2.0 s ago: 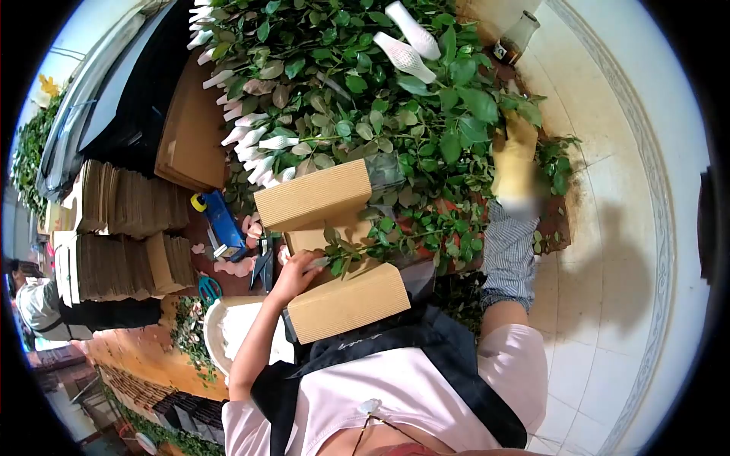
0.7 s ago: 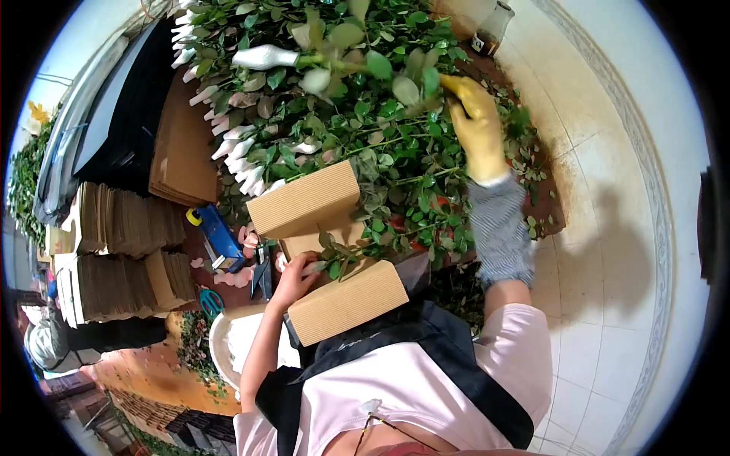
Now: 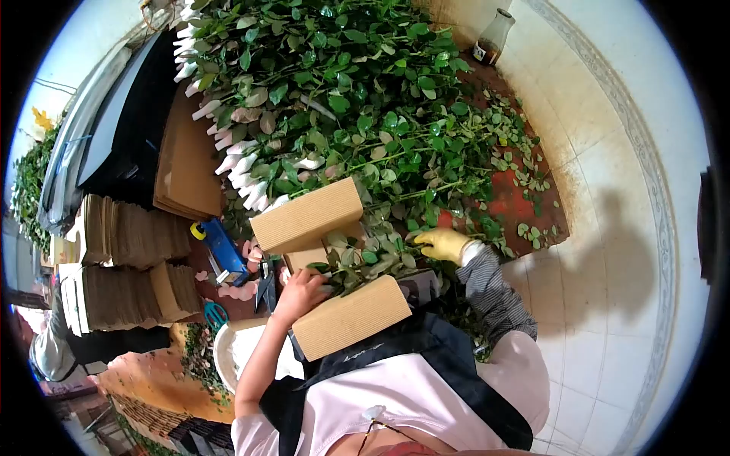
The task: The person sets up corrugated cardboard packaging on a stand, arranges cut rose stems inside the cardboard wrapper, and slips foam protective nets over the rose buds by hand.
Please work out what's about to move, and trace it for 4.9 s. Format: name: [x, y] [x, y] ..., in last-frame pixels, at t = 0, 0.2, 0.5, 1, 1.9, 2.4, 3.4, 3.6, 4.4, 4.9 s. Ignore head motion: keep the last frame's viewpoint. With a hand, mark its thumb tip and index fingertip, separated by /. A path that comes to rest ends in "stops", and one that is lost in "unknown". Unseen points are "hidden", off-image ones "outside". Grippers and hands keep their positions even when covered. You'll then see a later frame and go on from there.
long-stemmed pink rose: hidden hidden [317, 72] [317, 81] [390, 241] [386, 252] [378, 249] hidden hidden hidden
long-stemmed pink rose: hidden hidden hidden hidden hidden hidden [347, 88] [350, 80] [349, 100] [376, 99]
left hand: [325, 295]/[324, 279] [324, 296]/[313, 270] [328, 294]/[325, 275] [321, 286]/[324, 275] [320, 286]/[318, 275] [320, 287]/[316, 278] [321, 286]/[309, 278] [321, 286]/[310, 278] [320, 286]/[309, 265] [318, 285]/[316, 259]
right hand: [421, 251]/[415, 240] [410, 201]/[396, 179] [324, 66]/[317, 47] [318, 96]/[318, 84] [416, 235]/[408, 230] [414, 248]/[410, 240] [380, 90]/[377, 82] [382, 80]/[384, 74] [376, 115]/[383, 86] [426, 161]/[420, 146]

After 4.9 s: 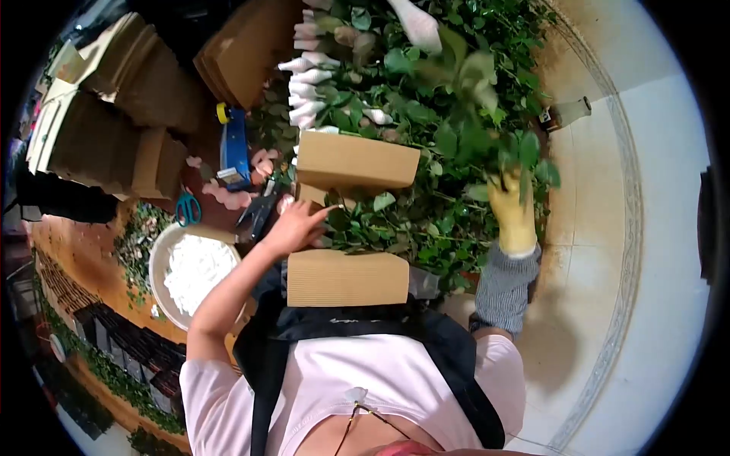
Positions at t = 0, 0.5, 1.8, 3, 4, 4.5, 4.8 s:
long-stemmed pink rose: [473, 103] [409, 223] [409, 220] hidden hidden hidden hidden
long-stemmed rose with white foam net: hidden hidden [439, 67] [453, 95] [465, 89] [432, 131] [578, 2]
left hand: [320, 231]/[335, 205] [320, 230]/[314, 217] stops
right hand: [492, 180]/[492, 165] [406, 224]/[405, 223] [458, 95]/[470, 73] [495, 122]/[492, 116] [483, 101]/[480, 92] [513, 161]/[511, 146] [594, 6]/outside

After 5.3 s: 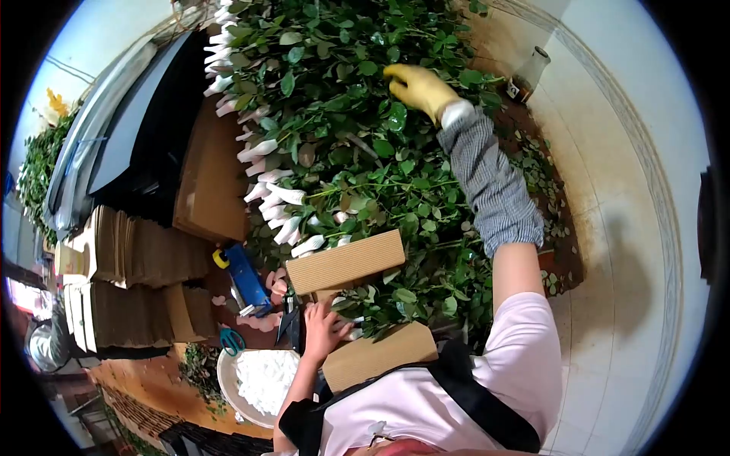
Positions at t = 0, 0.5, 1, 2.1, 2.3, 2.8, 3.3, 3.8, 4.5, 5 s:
long-stemmed pink rose: [371, 87] [381, 93] [446, 104] [423, 283] [420, 285] [418, 280] [397, 278] stops
white foam net sleeve: hidden hidden hidden [351, 333] [351, 333] [351, 333] [346, 335] [341, 337] [319, 334] hidden
white foam net sleeve: hidden hidden hidden hidden hidden hidden hidden [327, 326] [333, 323] [310, 323]
white foam net sleeve: hidden hidden [217, 119] [316, 290] [321, 292] stops
left hand: [349, 325]/[335, 322] [349, 325]/[335, 321] [349, 325]/[335, 318] [345, 322]/[333, 313] [344, 322]/[333, 313] [345, 323]/[335, 313] [347, 329]/[350, 320] [317, 331]/[318, 334] [324, 329]/[316, 334] [319, 322]/[314, 327]
right hand: [389, 81]/[386, 64] [429, 108]/[429, 102] [574, 152]/[572, 135] [438, 287]/[435, 274] [440, 302]/[438, 282] [444, 276]/[439, 267] [440, 287]/[438, 268] [344, 332]/[330, 329] [360, 322]/[366, 316] [353, 308]/[361, 306]

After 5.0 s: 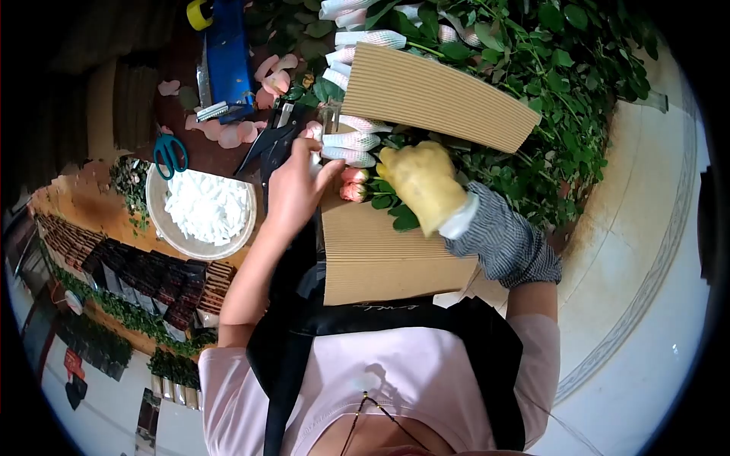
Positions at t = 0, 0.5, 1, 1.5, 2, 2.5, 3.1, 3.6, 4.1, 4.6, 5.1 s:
long-stemmed pink rose: [439, 146] [439, 146] [449, 152] [454, 151] hidden hidden hidden hidden hidden hidden hidden
long-stemmed pink rose: hidden hidden hidden hidden hidden hidden hidden hidden outside [651, 62] hidden
white foam net sleeve: [347, 156] [317, 191] [326, 189] hidden hidden hidden hidden hidden hidden hidden hidden
white foam net sleeve: [350, 140] [352, 142] [333, 143] hidden hidden hidden hidden hidden hidden hidden hidden
left hand: [323, 162]/[312, 166] [333, 149]/[312, 153] [345, 141]/[329, 134] [186, 227]/[157, 220] [359, 167]/[347, 136] [374, 161]/[366, 136] [381, 133]/[367, 124] [248, 198]/[236, 198] [244, 239]/[236, 235] [240, 233]/[231, 218] [462, 235]/[499, 204]
right hand: [385, 162]/[396, 165] [386, 147]/[398, 144] [383, 147]/[399, 137] [387, 148]/[394, 135] [389, 149]/[394, 136] [388, 156]/[387, 140] [391, 140]/[394, 127] [421, 191]/[409, 156] [594, 52]/[606, 48] [678, 216]/[683, 213] unknown

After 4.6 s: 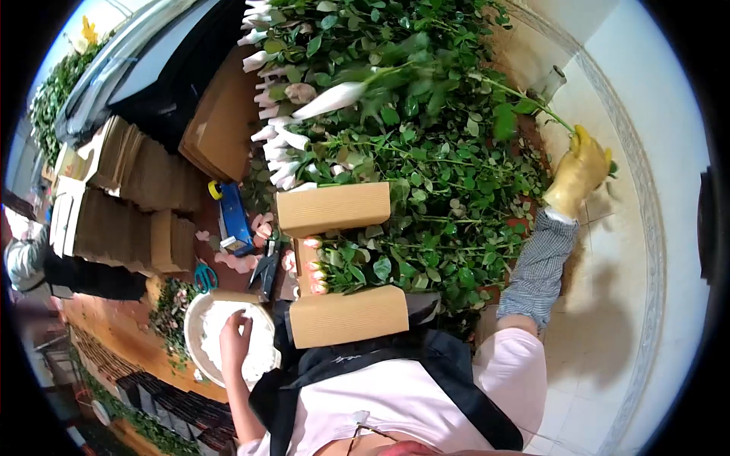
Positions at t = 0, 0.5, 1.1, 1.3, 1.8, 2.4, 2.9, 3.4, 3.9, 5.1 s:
long-stemmed pink rose: [439, 75] [460, 40] [470, 97] [453, 116] [446, 217] [396, 254] [389, 246] [368, 246] [384, 250] [398, 241]
white foam net sleeve: [331, 100] [303, 40] [353, 163] [354, 168] [320, 223] [320, 268] hidden hidden hidden hidden
left hand: [250, 319]/[244, 310] [327, 250]/[327, 225] [362, 127]/[358, 120] [375, 161]/[362, 145] [294, 153]/[305, 137] [307, 261]/[313, 261] [241, 312]/[225, 309] [295, 265]/[294, 259] [316, 264]/[305, 243] [310, 278]/[311, 270]
right hand: [562, 131]/[564, 124] [593, 102]/[591, 92] [590, 171]/[588, 162] [575, 180]/[574, 171] [579, 254]/[576, 246] [337, 273]/[337, 260] [335, 257]/[340, 256] [308, 250]/[306, 241] [335, 264]/[330, 254] [366, 241]/[361, 239]

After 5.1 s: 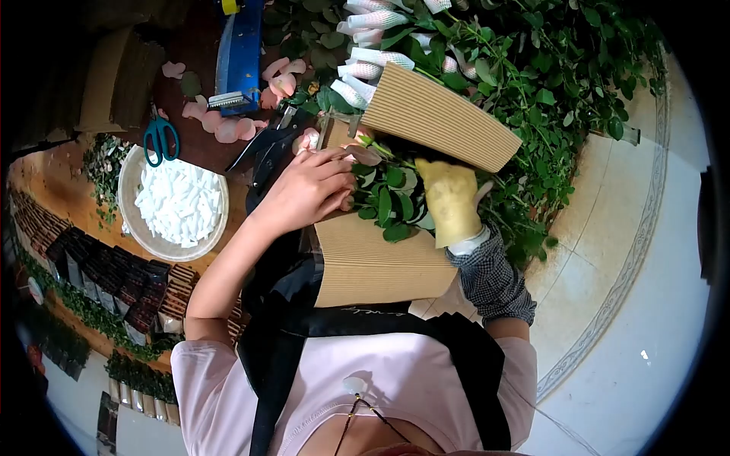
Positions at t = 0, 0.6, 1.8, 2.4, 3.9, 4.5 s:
long-stemmed pink rose: [445, 174] [437, 178] [430, 175] [430, 175] hidden hidden
left hand: [342, 193]/[349, 183] [375, 202]/[383, 182] [335, 192]/[336, 180] [342, 204]/[337, 191] [346, 160]/[349, 145] [354, 163]/[363, 136]
right hand: [426, 168]/[419, 160] [416, 191]/[407, 153] [353, 206]/[366, 192] [376, 183]/[375, 177] [376, 167]/[378, 144] outside

